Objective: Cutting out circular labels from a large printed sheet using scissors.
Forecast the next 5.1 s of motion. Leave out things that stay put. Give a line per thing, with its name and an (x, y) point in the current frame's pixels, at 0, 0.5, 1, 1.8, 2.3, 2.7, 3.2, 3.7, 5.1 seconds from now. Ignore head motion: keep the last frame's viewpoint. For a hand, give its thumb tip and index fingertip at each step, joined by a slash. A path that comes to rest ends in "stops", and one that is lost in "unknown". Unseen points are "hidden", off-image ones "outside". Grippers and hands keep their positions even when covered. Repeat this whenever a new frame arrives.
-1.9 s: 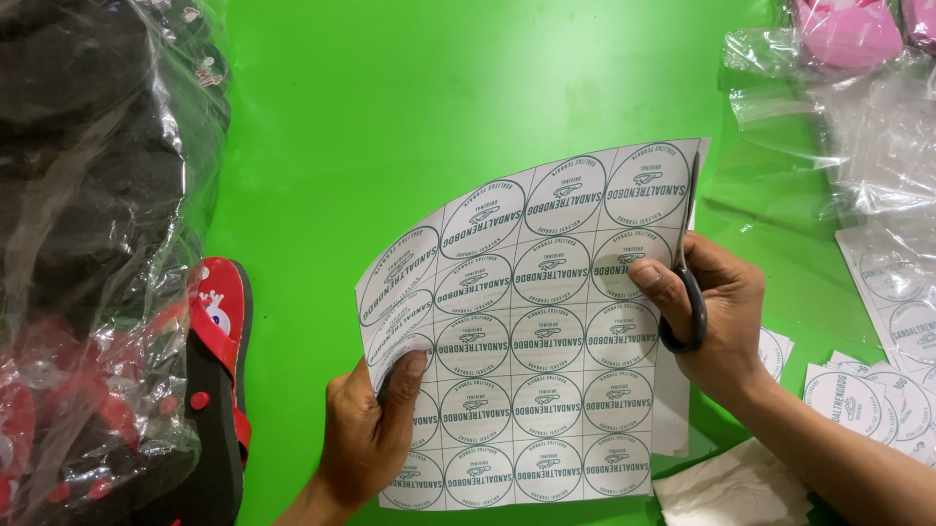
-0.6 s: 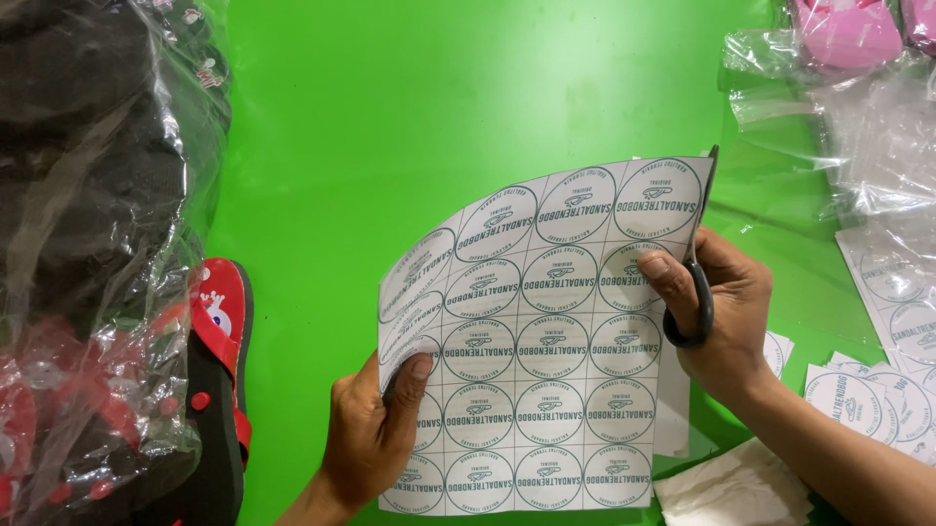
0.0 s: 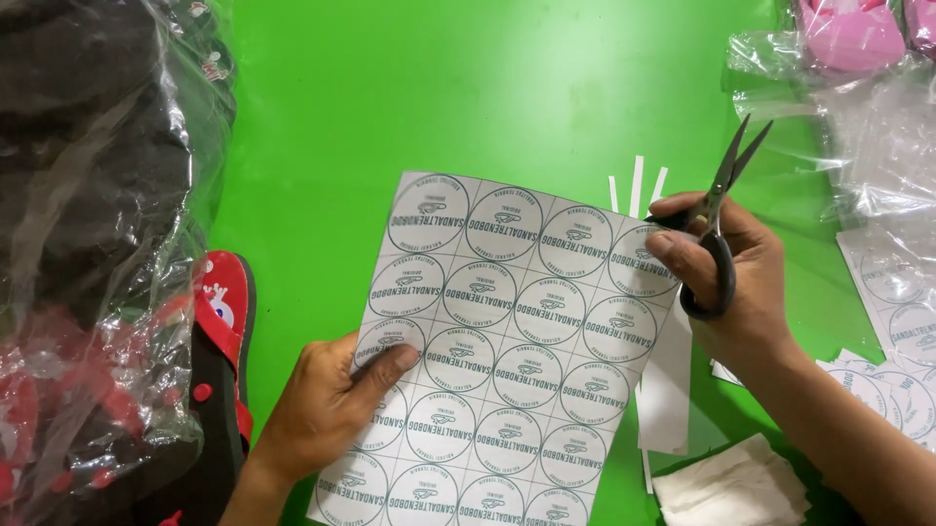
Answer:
printed sheet of circular labels: (497, 358) (480, 415) (493, 251) (414, 233) (371, 226) (379, 179) (339, 190) (359, 188) (366, 204)
black-handled scissors: (711, 219) (641, 279) (739, 205) (694, 250) (635, 277) (625, 283) (561, 351) stops
left hand: (411, 360)/(411, 378) (421, 397)/(433, 387) (178, 367)/(331, 288) (392, 327)/(424, 316) (333, 323)/(325, 275) (364, 320)/(404, 313) (328, 326)/(349, 340) (350, 338)/(367, 321) (351, 347)/(369, 341)
right hand: (651, 241)/(656, 219) (620, 320)/(600, 272) (684, 225)/(696, 208) (631, 284)/(642, 250) (592, 308)/(588, 297) (577, 308)/(576, 279) (534, 393)/(535, 356) (540, 393)/(539, 357) (538, 400)/(537, 360)

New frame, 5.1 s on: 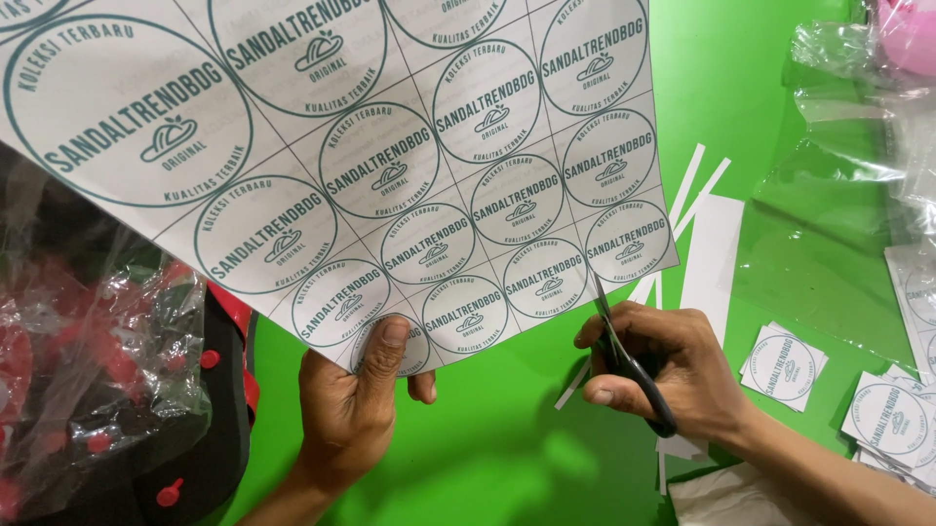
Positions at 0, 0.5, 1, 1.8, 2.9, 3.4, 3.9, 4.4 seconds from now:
left hand: (401, 324)/(416, 318) (403, 324)/(415, 318) (402, 326)/(414, 308) (401, 326)/(411, 302) (403, 321)/(416, 300) (402, 318)/(415, 297) (408, 324)/(419, 315) (414, 330)/(427, 321)
right hand: (591, 395)/(583, 351) (593, 395)/(581, 350) (593, 393)/(581, 354) (591, 389)/(580, 353) (585, 379)/(585, 357) (582, 373)/(587, 358) stops

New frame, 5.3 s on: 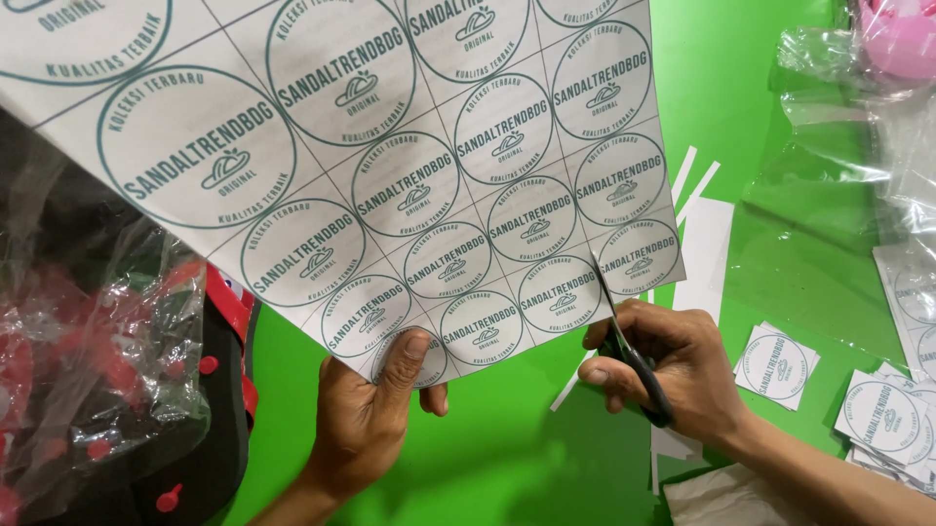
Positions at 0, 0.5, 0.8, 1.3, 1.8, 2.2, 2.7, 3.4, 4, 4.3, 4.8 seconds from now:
printed sheet of circular labels: (450, 180) (454, 181) (456, 183) (464, 189) (462, 189) (462, 189) (472, 215) (466, 187) (463, 190) (470, 198) (496, 218)
left hand: (423, 340)/(437, 345) (425, 340)/(438, 339) (426, 341)/(440, 346) (429, 344)/(439, 361) (430, 344)/(442, 349) (430, 344)/(442, 349) (434, 363)/(442, 358) (432, 349)/(451, 359) (431, 354)/(447, 361) (436, 360)/(453, 355) (444, 374)/(456, 374)
right hand: (583, 370)/(590, 356) (582, 368)/(591, 357) (582, 370)/(594, 364) (588, 372)/(588, 351) (587, 371)/(604, 375) (588, 370)/(610, 380) (605, 382)/(601, 362) (586, 362)/(611, 362) (583, 362)/(611, 370) (587, 370)/(624, 377) (591, 372)/(623, 382)

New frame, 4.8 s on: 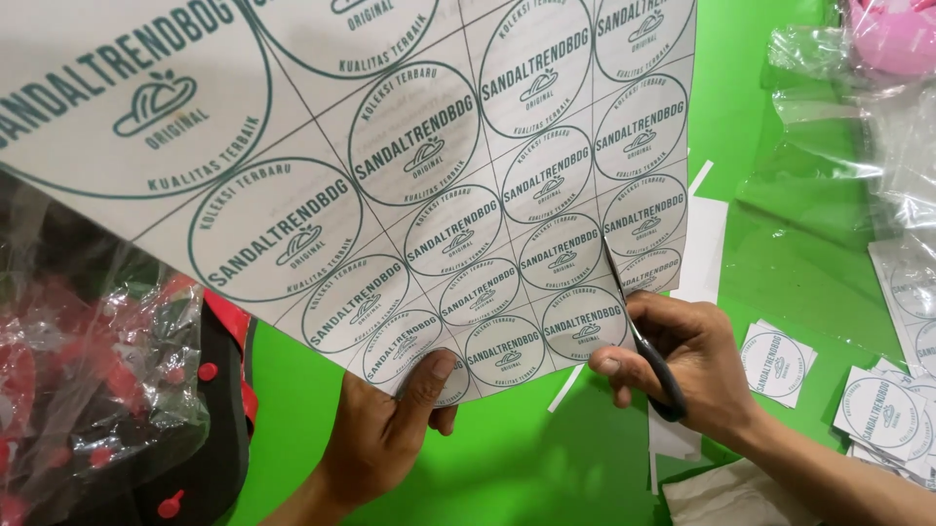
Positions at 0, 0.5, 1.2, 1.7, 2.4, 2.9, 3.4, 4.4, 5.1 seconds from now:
printed sheet of circular labels: (494, 209) (496, 209) (515, 218) (526, 234) (517, 224) (515, 219) (511, 224) (518, 224) (521, 222)
left hand: (446, 365)/(457, 365) (447, 364)/(458, 367) (455, 370)/(447, 415) (467, 379)/(455, 424) (463, 376)/(453, 420) (462, 373)/(460, 397) (462, 373)/(467, 385) (471, 375)/(462, 420) (475, 378)/(459, 423)
right hand: (592, 360)/(623, 370) (594, 362)/(621, 372) (602, 357)/(611, 351) (607, 360)/(648, 367) (604, 358)/(646, 366) (601, 359)/(627, 366) (598, 361)/(618, 368) (601, 352)/(623, 359) (601, 347)/(619, 355)

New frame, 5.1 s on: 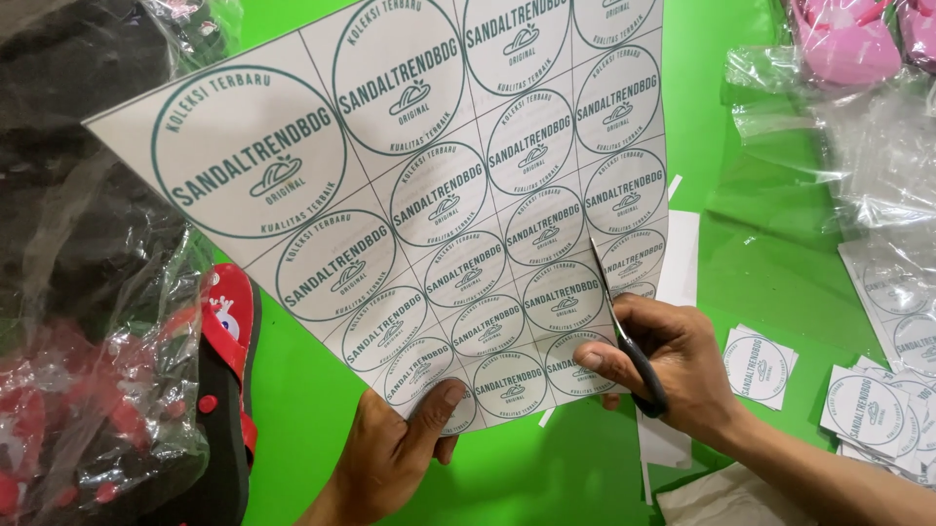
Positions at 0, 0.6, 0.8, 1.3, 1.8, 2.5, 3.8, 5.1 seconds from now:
printed sheet of circular labels: (497, 241) (501, 248) (503, 249) (505, 249) (486, 272) (472, 285) (469, 274) (479, 273)
black-handled scissors: (617, 326) (618, 328) (620, 329) (620, 328) (614, 360) (598, 346) (594, 340) (594, 329)
left hand: (461, 397)/(447, 443) (463, 395)/(446, 450) (463, 395)/(447, 455) (460, 396)/(451, 450) (445, 411)/(458, 366) (399, 388)/(377, 322) (406, 369)/(427, 358) (412, 370)/(426, 326)
right hand: (580, 358)/(598, 365) (581, 358)/(619, 369) (583, 357)/(614, 368) (581, 354)/(625, 370) (572, 387)/(613, 347) (566, 381)/(616, 379) (560, 372)/(590, 376) (561, 358)/(598, 371)

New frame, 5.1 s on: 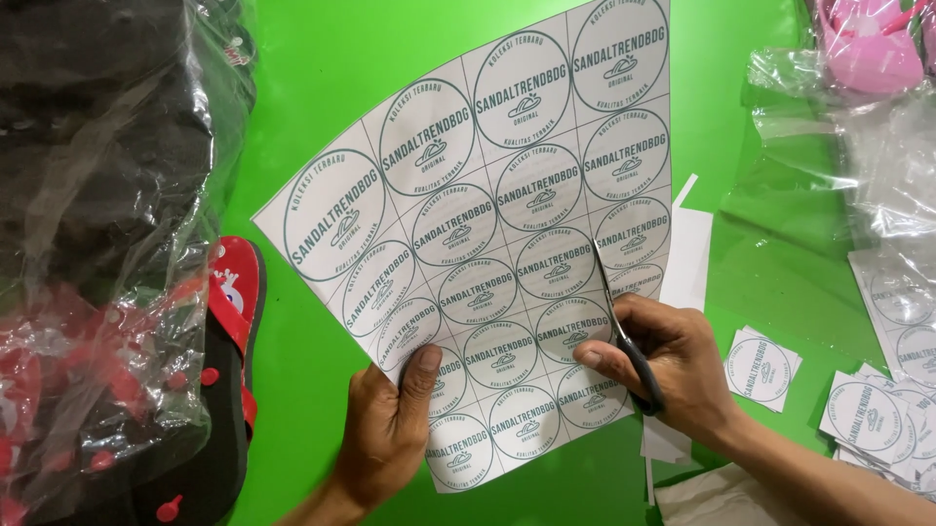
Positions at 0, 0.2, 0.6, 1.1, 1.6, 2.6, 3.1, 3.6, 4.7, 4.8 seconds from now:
printed sheet of circular labels: (505, 263) (505, 264) (517, 271) (517, 274) (515, 277) (529, 282) (530, 288) (535, 290) (541, 293) (546, 297)
black-handled scissors: (617, 326) (617, 326) (623, 324) (623, 323) (623, 323) (632, 320) (634, 319) (637, 315) (642, 309) (643, 309)
left hand: (434, 355)/(448, 313) (434, 355)/(449, 314) (441, 358)/(457, 325) (443, 360)/(457, 324) (446, 361)/(459, 328) (452, 364)/(460, 328) (454, 365)/(461, 336) (455, 369)/(459, 333) (463, 371)/(462, 330) (464, 373)/(468, 338)
right hand: (583, 353)/(618, 368) (581, 353)/(615, 368) (588, 352)/(626, 367) (587, 350)/(633, 363) (586, 349)/(640, 365) (592, 343)/(637, 360) (592, 338)/(627, 355) (596, 335)/(643, 352) (599, 330)/(666, 346) (602, 328)/(667, 347)

